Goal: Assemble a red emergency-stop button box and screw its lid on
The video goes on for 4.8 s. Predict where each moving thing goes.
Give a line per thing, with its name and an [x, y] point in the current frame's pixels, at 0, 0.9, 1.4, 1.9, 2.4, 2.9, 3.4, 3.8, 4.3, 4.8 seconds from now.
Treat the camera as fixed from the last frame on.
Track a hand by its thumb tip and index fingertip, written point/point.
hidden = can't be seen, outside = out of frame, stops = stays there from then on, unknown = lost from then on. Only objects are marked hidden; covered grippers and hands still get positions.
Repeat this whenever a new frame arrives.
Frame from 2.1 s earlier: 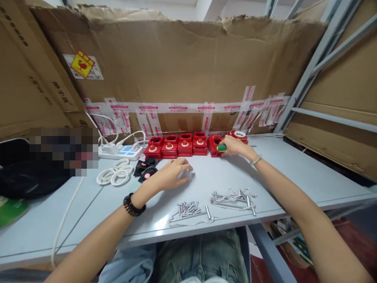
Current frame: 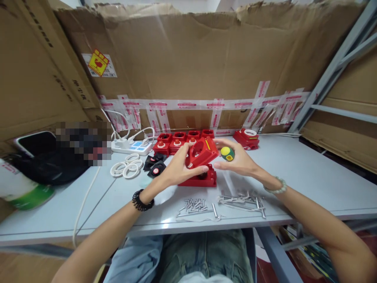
red box lid with round opening: [201, 153] [219, 151] [217, 150] [213, 154] [215, 156] stops
green and yellow screwdriver: [227, 153] [239, 152] [236, 153] [232, 160] [233, 163] stops
white plastic ring: hidden [130, 171] [163, 152] [202, 150] [205, 155] [205, 155] [206, 154] [206, 154] [206, 156] [207, 158]
left hand: [208, 168]/[199, 147] [136, 175]/[139, 165] [164, 158]/[164, 144] [202, 158]/[203, 143] [206, 163]/[206, 144] [205, 167]/[210, 144] [206, 162]/[208, 140] [206, 166]/[208, 138] [206, 165]/[211, 143] [209, 169]/[212, 146]
right hand: [211, 166]/[209, 142] [220, 156]/[222, 136] [218, 160]/[219, 139] [215, 171]/[217, 141] [214, 175]/[217, 143] stops

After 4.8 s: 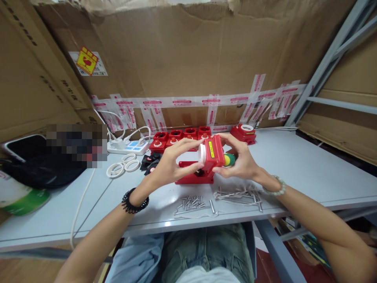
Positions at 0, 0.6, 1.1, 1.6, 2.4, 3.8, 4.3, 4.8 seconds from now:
red box lid with round opening: [212, 153] [216, 159] [222, 166] [215, 160] [217, 156] [212, 154] stops
white plastic ring: [202, 155] [204, 157] [209, 161] [204, 157] [204, 157] [200, 152] stops
left hand: [204, 166]/[206, 142] [205, 166]/[208, 144] [200, 166]/[221, 156] [207, 168]/[209, 143] [206, 169]/[207, 144] [201, 160]/[200, 140] stops
right hand: [212, 172]/[212, 137] [214, 168]/[213, 142] [219, 148]/[216, 157] [215, 161]/[212, 144] [215, 178]/[216, 139] [213, 174]/[215, 141] [212, 178]/[217, 140] [211, 178]/[217, 140]

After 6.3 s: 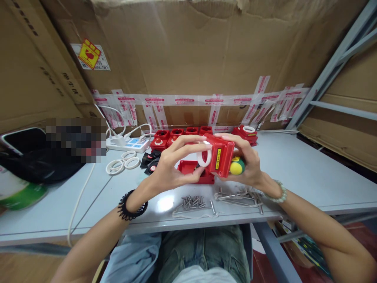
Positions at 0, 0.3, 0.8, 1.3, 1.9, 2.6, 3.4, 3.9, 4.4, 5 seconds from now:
left hand: [202, 164]/[211, 150] [203, 168]/[211, 145] [205, 166]/[205, 143] [205, 167]/[207, 143] [203, 168]/[211, 145] [202, 170]/[211, 148] [201, 167]/[212, 150] [205, 168]/[210, 148] [207, 175]/[210, 139] [205, 166]/[205, 139]

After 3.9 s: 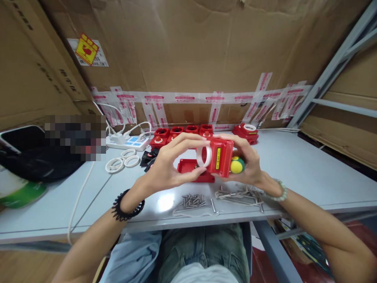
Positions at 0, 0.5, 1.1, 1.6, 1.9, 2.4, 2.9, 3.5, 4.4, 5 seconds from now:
red box lid with round opening: [219, 156] [218, 154] [216, 153] [214, 156] [215, 156] [216, 155] [215, 155] [215, 158] [243, 188] [206, 151]
green and yellow screwdriver: [237, 165] [236, 163] [235, 163] [233, 165] [234, 166] [234, 164] [234, 166] [236, 165] [240, 153] [242, 145]
white plastic ring: [204, 156] [203, 152] [203, 150] [202, 153] [203, 153] [204, 153] [203, 153] [203, 156] [224, 180] [206, 143]
left hand: [205, 167]/[211, 146] [208, 174]/[211, 138] [206, 165]/[205, 137] [205, 160]/[205, 144] [202, 155]/[202, 145] [205, 168]/[210, 147] [204, 160]/[202, 141] [208, 169]/[206, 147] [210, 179]/[225, 171] [202, 169]/[200, 131]
right hand: [214, 178]/[222, 138] [213, 175]/[222, 135] [213, 175]/[221, 137] [212, 175]/[219, 139] [213, 178]/[219, 140] [213, 175]/[219, 138] [213, 175]/[220, 139] [213, 178]/[218, 140] [230, 156]/[234, 174] [220, 161]/[221, 125]

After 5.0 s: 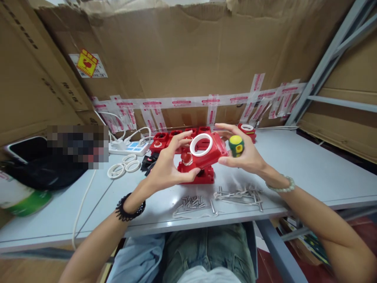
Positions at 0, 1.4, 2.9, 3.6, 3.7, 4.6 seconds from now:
red box lid with round opening: [202, 153] [208, 139] stops
white plastic ring: [201, 145] [219, 132] [217, 134] stops
black square plate with red button: hidden [175, 160] [200, 166] stops
left hand: [199, 170]/[195, 133] [175, 159]/[175, 157] [200, 165]/[202, 161] [148, 174]/[146, 170] [150, 175]/[148, 171] [201, 164]/[203, 162]
right hand: [216, 162]/[216, 127] [216, 153]/[222, 131] stops

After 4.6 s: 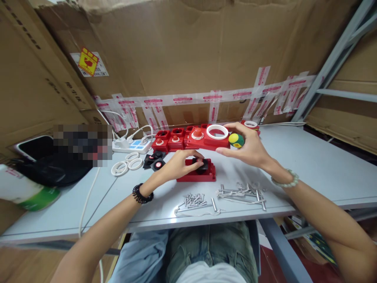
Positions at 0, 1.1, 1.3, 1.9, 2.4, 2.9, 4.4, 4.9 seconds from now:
red box lid with round opening: [207, 138] [206, 138] [206, 139] [209, 135] [209, 136] [209, 137] [196, 158] [196, 163]
green and yellow screwdriver: [236, 140] [235, 141] [234, 141] [238, 138] [237, 138] [236, 139] [219, 159] [215, 165]
white plastic ring: [217, 132] [215, 133] [216, 133] [219, 130] [218, 130] [218, 131] [200, 153] [201, 158]
clear round disc: hidden [147, 177] [144, 177] [198, 161] [198, 160] [199, 161] hidden hidden
left hand: [202, 162]/[204, 160] [150, 182]/[148, 172] [148, 182]/[146, 174] [197, 164]/[200, 156] [198, 165]/[202, 157] [200, 165]/[202, 157] [202, 171]/[203, 146] [201, 175]/[203, 152]
right hand: [216, 152]/[221, 129] [215, 152]/[220, 130] [215, 151]/[221, 129] [218, 149]/[223, 127] [217, 149]/[223, 128] [217, 150]/[222, 128] [204, 172]/[203, 144] [204, 180]/[199, 163]

